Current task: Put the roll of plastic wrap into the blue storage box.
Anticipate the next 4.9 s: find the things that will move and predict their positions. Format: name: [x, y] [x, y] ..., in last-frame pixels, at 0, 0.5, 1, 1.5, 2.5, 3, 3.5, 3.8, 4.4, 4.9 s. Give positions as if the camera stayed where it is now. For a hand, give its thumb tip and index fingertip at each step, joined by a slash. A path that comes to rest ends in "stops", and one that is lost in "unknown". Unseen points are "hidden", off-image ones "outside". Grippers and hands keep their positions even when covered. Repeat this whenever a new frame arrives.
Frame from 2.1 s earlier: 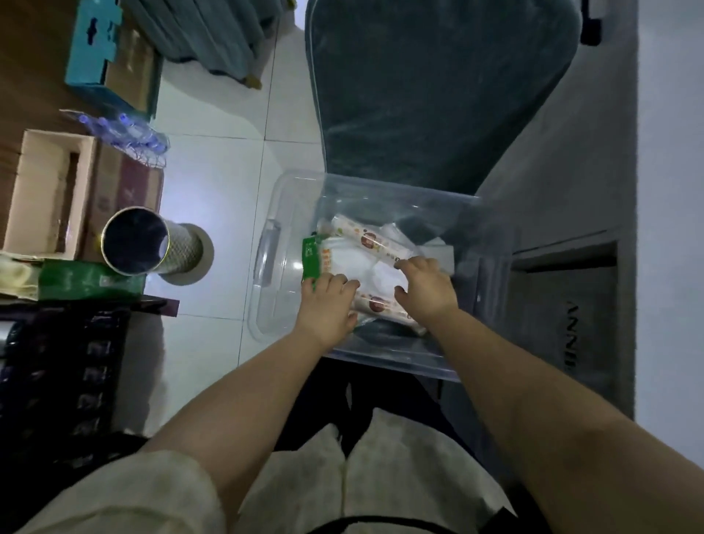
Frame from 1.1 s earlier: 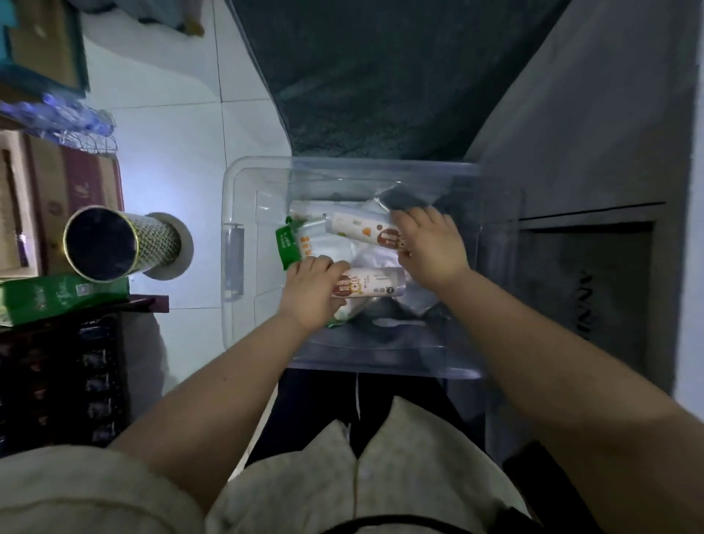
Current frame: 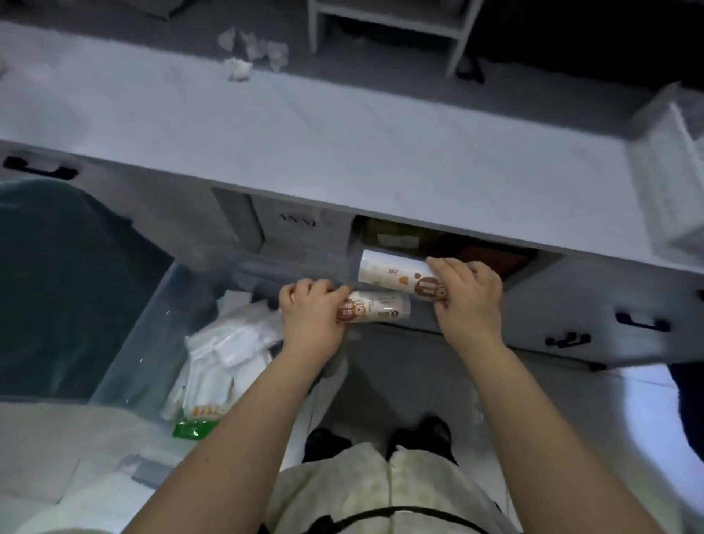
printed roll of plastic wrap: [354, 307] [666, 337] outside outside outside outside outside outside outside outside
printed roll of plastic wrap: [418, 279] outside outside outside outside outside stops
left hand: [346, 320]/[350, 288] [638, 345]/[657, 320] outside outside outside outside outside outside outside outside
right hand: [442, 298]/[435, 259] outside outside outside outside outside outside outside outside outside

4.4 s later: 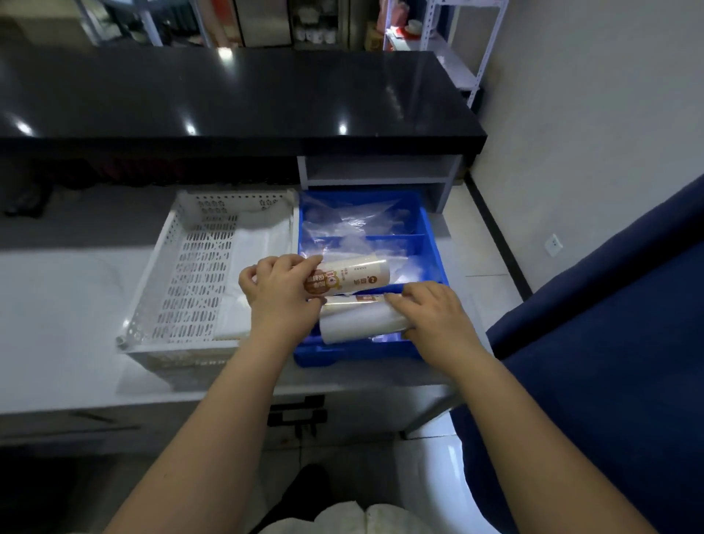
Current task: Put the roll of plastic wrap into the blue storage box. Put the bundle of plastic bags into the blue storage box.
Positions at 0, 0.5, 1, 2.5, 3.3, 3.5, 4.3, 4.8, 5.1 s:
printed roll of plastic wrap: [330, 277] [356, 302] [379, 324] [366, 338] stops
plain roll of plastic wrap: [376, 318] [483, 306] [465, 286] [358, 316] stops
left hand: [319, 297]/[319, 258] [352, 323]/[348, 283] [384, 332]/[378, 301] [152, 392]/[145, 359] outside outside outside outside outside
right hand: [407, 332]/[391, 294] [507, 323]/[502, 284] [486, 303]/[487, 265] [202, 377]/[178, 357] outside outside outside outside outside

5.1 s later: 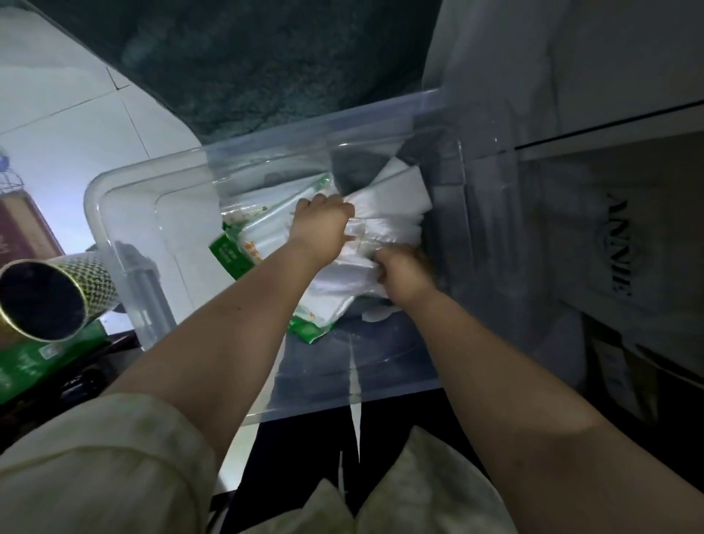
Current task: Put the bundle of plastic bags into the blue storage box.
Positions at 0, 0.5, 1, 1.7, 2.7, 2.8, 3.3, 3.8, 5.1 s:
small banded bundle of plastic bags: [363, 229] [354, 205] [583, 516] outside outside outside outside outside outside
small folded bundle of plastic bags: [368, 275] [411, 276] outside outside outside outside outside outside outside
left hand: [351, 233]/[346, 214] [327, 221]/[323, 193] [479, 447]/[516, 464] outside outside outside outside outside outside
right hand: [378, 272]/[377, 274] [424, 307]/[419, 291] outside outside outside outside outside outside outside

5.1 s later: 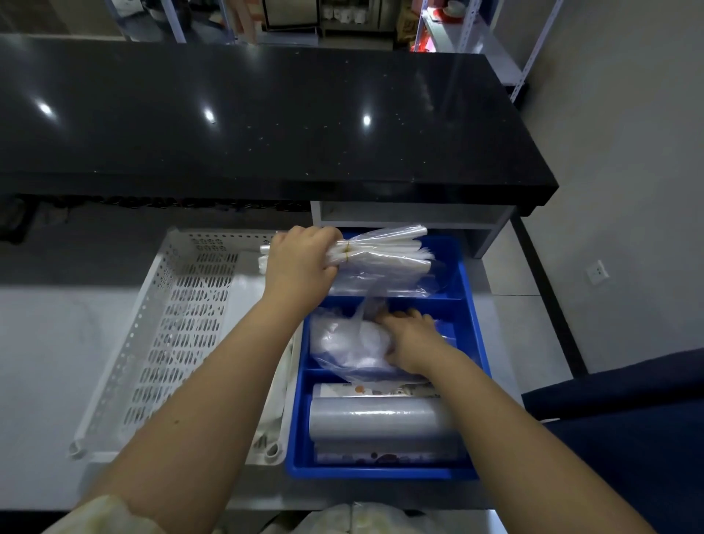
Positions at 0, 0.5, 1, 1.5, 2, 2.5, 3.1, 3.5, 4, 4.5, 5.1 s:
small banded bundle of plastic bags: [347, 247] [330, 248] [332, 236] [386, 263] [412, 321] [389, 331] hidden hidden hidden hidden hidden
small folded bundle of plastic bags: [350, 264] [335, 266] [339, 252] [383, 278] [413, 335] [389, 344] hidden hidden hidden hidden hidden
loose clear bag with folded plastic: [361, 344] [362, 345] [397, 331] [503, 312] [510, 297] [462, 295] [374, 334] [370, 347] [382, 340] [390, 347] [390, 347]
left hand: [330, 261]/[335, 239] [318, 263]/[320, 239] [316, 249]/[318, 230] [373, 272]/[380, 255] [402, 321]/[411, 315] [376, 340]/[385, 311] [325, 267]/[325, 247] [363, 311]/[359, 290] [363, 342]/[365, 312] [357, 279]/[357, 272] [372, 302]/[379, 287]
right hand: [389, 349]/[370, 315] [386, 349]/[383, 347] [427, 319]/[412, 305] [543, 296]/[530, 286] [562, 282]/[549, 269] [503, 283]/[492, 274] [407, 318]/[396, 325] [389, 355]/[375, 343] [412, 344]/[392, 323] [415, 280]/[409, 277] [413, 284]/[398, 272]

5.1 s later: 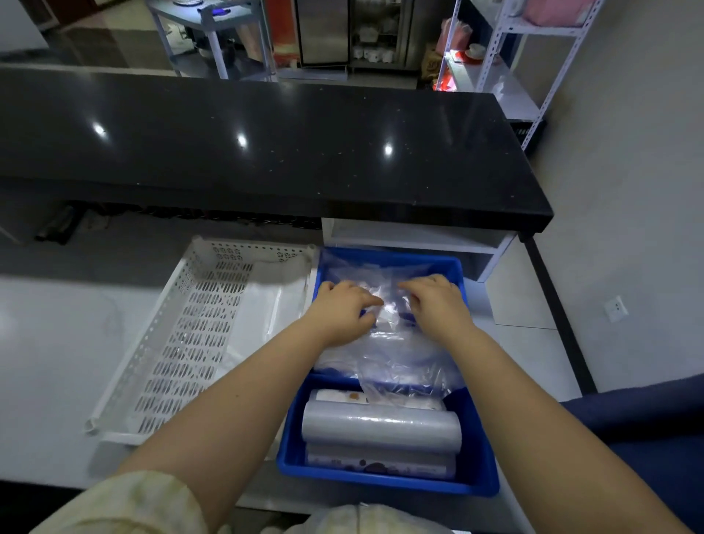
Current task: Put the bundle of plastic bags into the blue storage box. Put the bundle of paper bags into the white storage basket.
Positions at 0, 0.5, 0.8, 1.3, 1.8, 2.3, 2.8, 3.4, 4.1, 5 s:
loose clear bag with folded plastic: [387, 359] [384, 357] [381, 352] [381, 357] [395, 346] stops
left hand: [371, 313]/[380, 300] [365, 367]/[371, 339] [358, 353]/[373, 324] [358, 353]/[368, 336] [195, 320]/[192, 294] outside outside outside outside outside
right hand: [413, 299]/[399, 288] [408, 372]/[398, 351] [408, 361]/[403, 335] [405, 364]/[394, 362] [237, 310]/[226, 290] outside outside outside outside outside

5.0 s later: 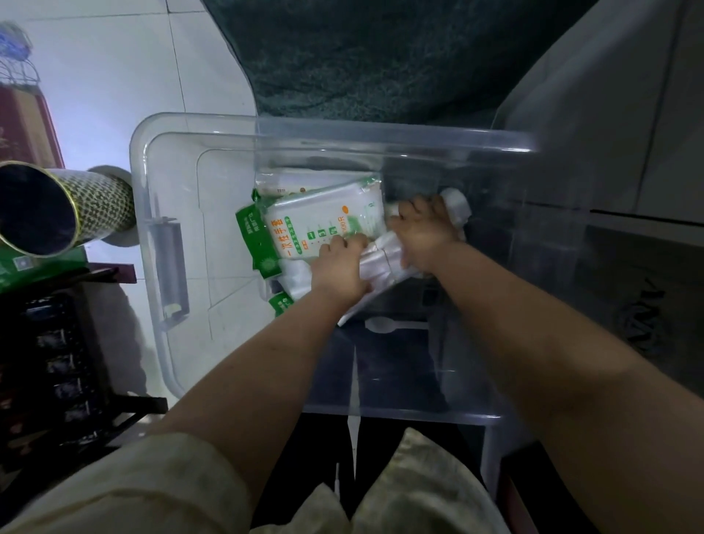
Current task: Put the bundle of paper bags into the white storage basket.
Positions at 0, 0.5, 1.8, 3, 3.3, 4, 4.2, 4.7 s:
large banded bundle of white bags: [381, 255] [385, 247] hidden outside outside outside outside outside
right hand: [407, 256]/[391, 223] [406, 254]/[407, 228] unknown

